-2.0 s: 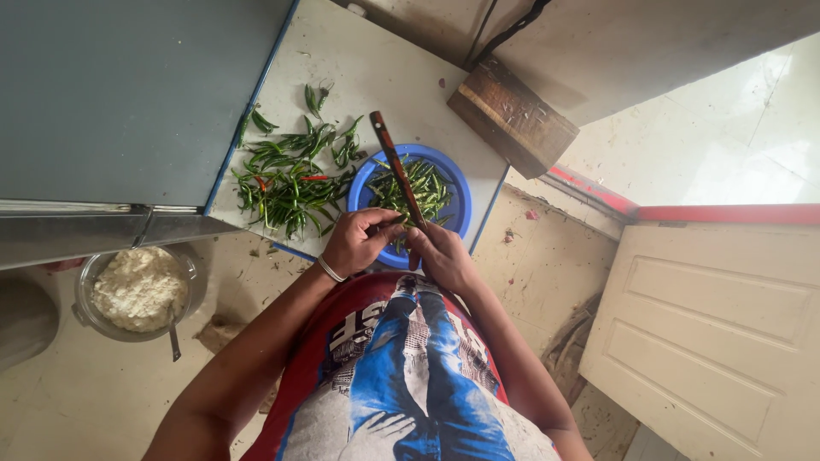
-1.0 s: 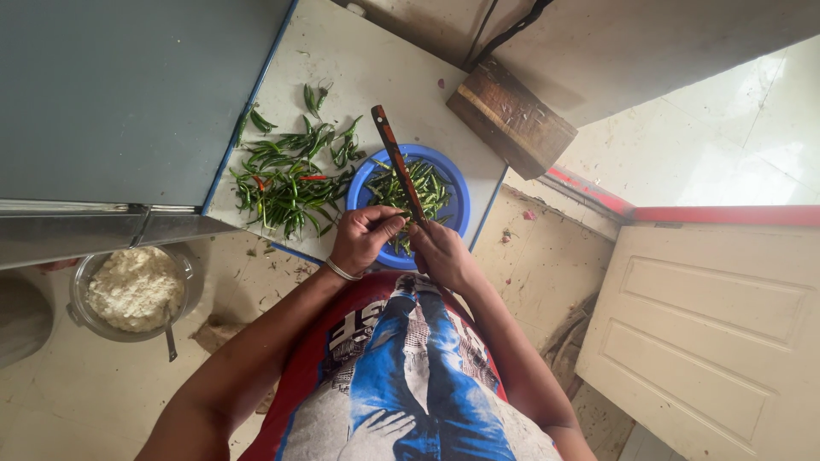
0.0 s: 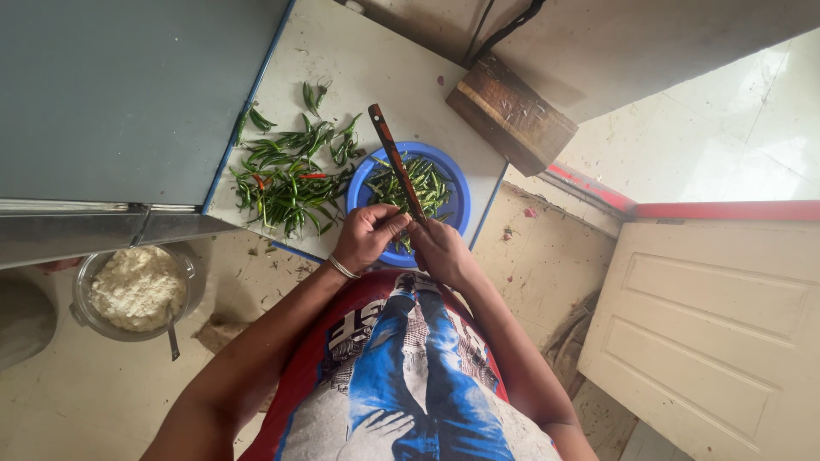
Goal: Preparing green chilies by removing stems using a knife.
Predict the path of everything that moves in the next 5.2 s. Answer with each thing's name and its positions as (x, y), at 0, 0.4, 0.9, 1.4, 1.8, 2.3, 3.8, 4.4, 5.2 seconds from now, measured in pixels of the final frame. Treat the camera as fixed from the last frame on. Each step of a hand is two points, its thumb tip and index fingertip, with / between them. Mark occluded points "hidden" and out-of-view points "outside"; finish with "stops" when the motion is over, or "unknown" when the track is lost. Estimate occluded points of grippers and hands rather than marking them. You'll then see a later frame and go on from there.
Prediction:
knife with orange and black handle: (401, 175) (395, 181) (397, 180) (399, 179) (397, 182) (399, 178) (423, 196) (424, 193) (439, 173)
left hand: (406, 219)/(410, 220) (397, 203)/(402, 202) (407, 209)/(408, 214) (403, 208)/(404, 210) (402, 203)/(402, 209) (398, 201)/(399, 208) (316, 157)/(308, 149) (316, 162)/(312, 158) (405, 244)/(395, 241)
right hand: (412, 221)/(420, 248) (408, 228)/(415, 248) (408, 227)/(417, 251) (411, 226)/(418, 251) (406, 227)/(416, 253) (410, 223)/(416, 250) (423, 229)/(425, 247) (420, 233)/(429, 251) (414, 227)/(417, 230)

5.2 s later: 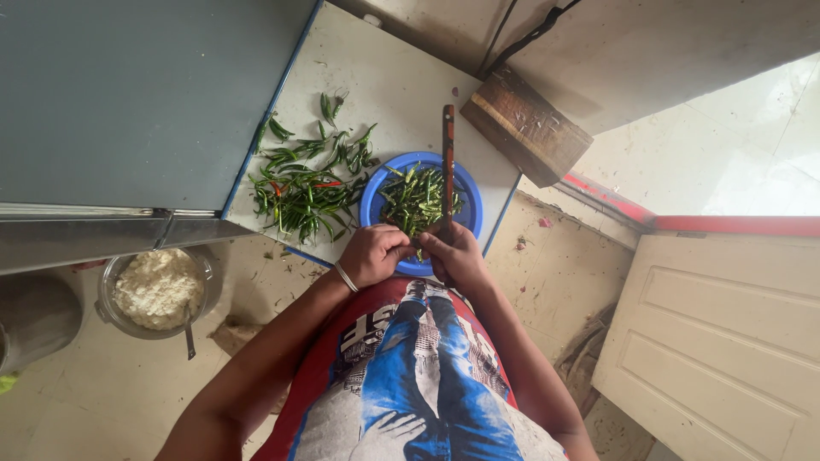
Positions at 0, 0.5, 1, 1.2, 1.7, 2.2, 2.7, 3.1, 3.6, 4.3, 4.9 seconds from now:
knife with orange and black handle: (448, 182) (460, 182) (453, 169) (421, 178) (404, 187) (413, 184) (409, 185) (405, 191) (405, 190) (418, 213) (423, 210)
green chili: (413, 245) (426, 236) (411, 230) (403, 220) (405, 222) (413, 227) (412, 228) (411, 228) (408, 220) hidden hidden
left hand: (414, 251)/(404, 248) (337, 273)/(347, 270) (418, 238)/(423, 223) (408, 226)/(413, 221) (407, 226)/(407, 215) (412, 228)/(416, 222) (411, 226)/(415, 222) (412, 217)/(411, 223) (407, 204)/(404, 224) (395, 212)/(386, 226) (333, 175)/(327, 171)
right hand: (423, 235)/(426, 238) (434, 231)/(434, 228) (421, 229)/(427, 230) (416, 233)/(419, 235) (419, 232)/(422, 250) (421, 233)/(421, 249) (419, 236)/(422, 251) (417, 239)/(425, 258) (418, 238)/(424, 259) (430, 251)/(436, 269) (431, 251)/(437, 268)

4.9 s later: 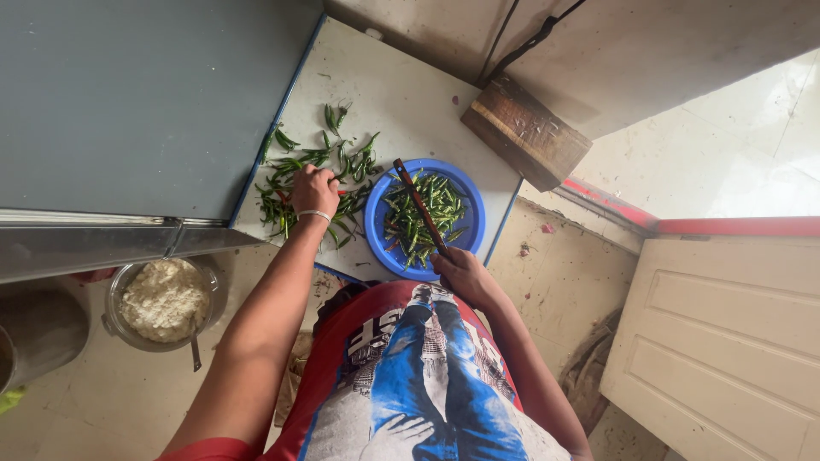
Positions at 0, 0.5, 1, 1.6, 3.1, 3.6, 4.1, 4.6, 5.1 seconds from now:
knife with orange and black handle: (425, 215) (423, 213) (423, 212) (426, 210) (436, 186) (444, 181) (440, 179) (449, 177) (455, 174)
small bunch of green chilies: hidden hidden (312, 195) (315, 198) (396, 242) (397, 228) (410, 244) (425, 236) (411, 231)
left hand: (336, 182)/(331, 178) (330, 188)/(329, 185) (323, 192)/(320, 179) (331, 192)/(326, 177) (392, 231)/(379, 227) (401, 226)/(400, 211) (401, 244)/(403, 237) (340, 277)/(327, 271) (404, 232)/(405, 227)
right hand: (434, 256)/(440, 273) (429, 258)/(439, 273) (427, 259)/(437, 270) (426, 256)/(437, 267) (422, 243)/(423, 243) (419, 238)/(423, 238) (416, 247)/(420, 243) (422, 240)/(427, 237) (419, 235)/(424, 225)

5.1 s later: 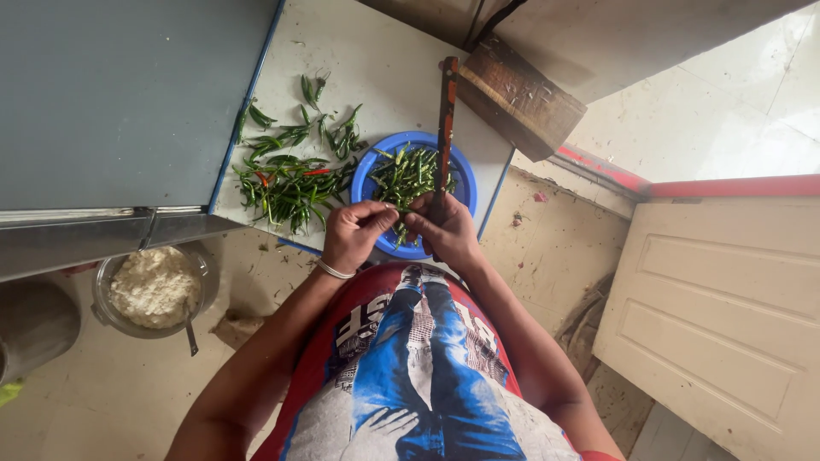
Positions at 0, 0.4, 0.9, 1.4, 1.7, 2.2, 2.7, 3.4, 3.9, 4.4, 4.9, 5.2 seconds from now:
knife with orange and black handle: (445, 151) (450, 153) (414, 161) (404, 164) (402, 164) (388, 177) (386, 174) (384, 176) (387, 175) (386, 192) (409, 182) (404, 162)
left hand: (393, 215)/(395, 209) (382, 206)/(387, 200) (398, 198)/(403, 199) (404, 206)/(408, 203) (405, 206)/(407, 206) (387, 187)/(389, 192) (397, 187)/(393, 204) (397, 190)/(400, 203) (389, 184)/(391, 197) (392, 183)/(387, 202) (398, 183)/(405, 188) (406, 193)/(419, 178)
right hand: (409, 217)/(414, 207) (420, 204)/(421, 207) (418, 209)/(415, 218) (416, 211)/(416, 229) (416, 212)/(417, 231) (409, 224)/(414, 240) (408, 222)/(415, 240) (406, 222)/(416, 239) (409, 223)/(416, 238) (413, 232)/(424, 250) (413, 233)/(422, 243) (406, 229)/(413, 227)

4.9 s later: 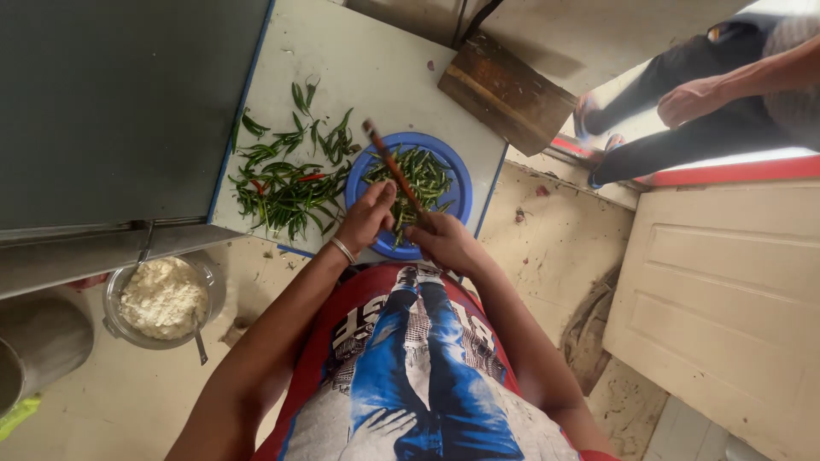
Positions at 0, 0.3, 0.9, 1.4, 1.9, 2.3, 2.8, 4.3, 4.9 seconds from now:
knife with orange and black handle: (402, 182) (397, 163) (444, 150) (399, 169) (393, 169) (401, 165) (400, 163) (407, 164) (401, 172)
left hand: (391, 184)/(400, 189) (399, 193)/(413, 178) (409, 214)/(413, 206) (399, 202)/(405, 195) (403, 204)/(405, 201) (403, 205)/(406, 200) (404, 198)/(405, 197) (412, 186)/(414, 192) (402, 185)/(404, 202)
right hand: (409, 233)/(419, 242) (401, 229)/(409, 226) (421, 199)/(419, 208) (405, 216)/(408, 227) (404, 221)/(407, 227) (407, 217)/(411, 226) (405, 216)/(413, 231) (411, 213)/(414, 227) (410, 220)/(416, 238)

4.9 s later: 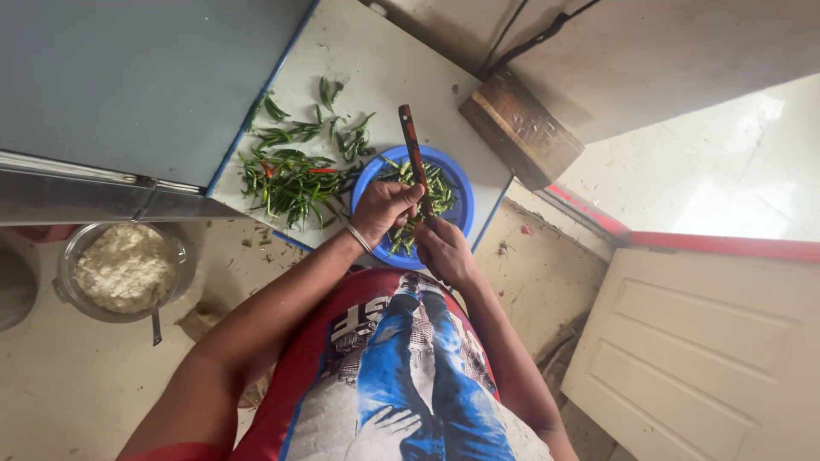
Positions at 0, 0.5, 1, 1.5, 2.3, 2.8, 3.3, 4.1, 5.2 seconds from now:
knife with orange and black handle: (420, 177) (412, 183) (429, 185) (425, 181) (430, 167) (436, 161) (409, 184) (434, 165) (399, 187)
long red chili: (323, 170) (323, 170) (323, 170) (337, 171) (391, 193) (417, 210) (399, 231) (407, 217) (400, 217)
left hand: (420, 189)/(417, 206) (434, 204)/(413, 219) (327, 173)/(326, 171) (326, 176)/(324, 174) (376, 201)/(381, 195) (413, 211)/(413, 201) (387, 218)/(389, 221) (400, 222)/(410, 217) (402, 201)/(397, 210)
right hand: (421, 224)/(422, 242) (415, 224)/(418, 242) (424, 224)/(425, 238) (419, 224)/(423, 240) (408, 222)/(417, 222) (412, 221)/(418, 214) (405, 240)/(413, 232) (409, 223)/(411, 224) (416, 228)/(423, 249)

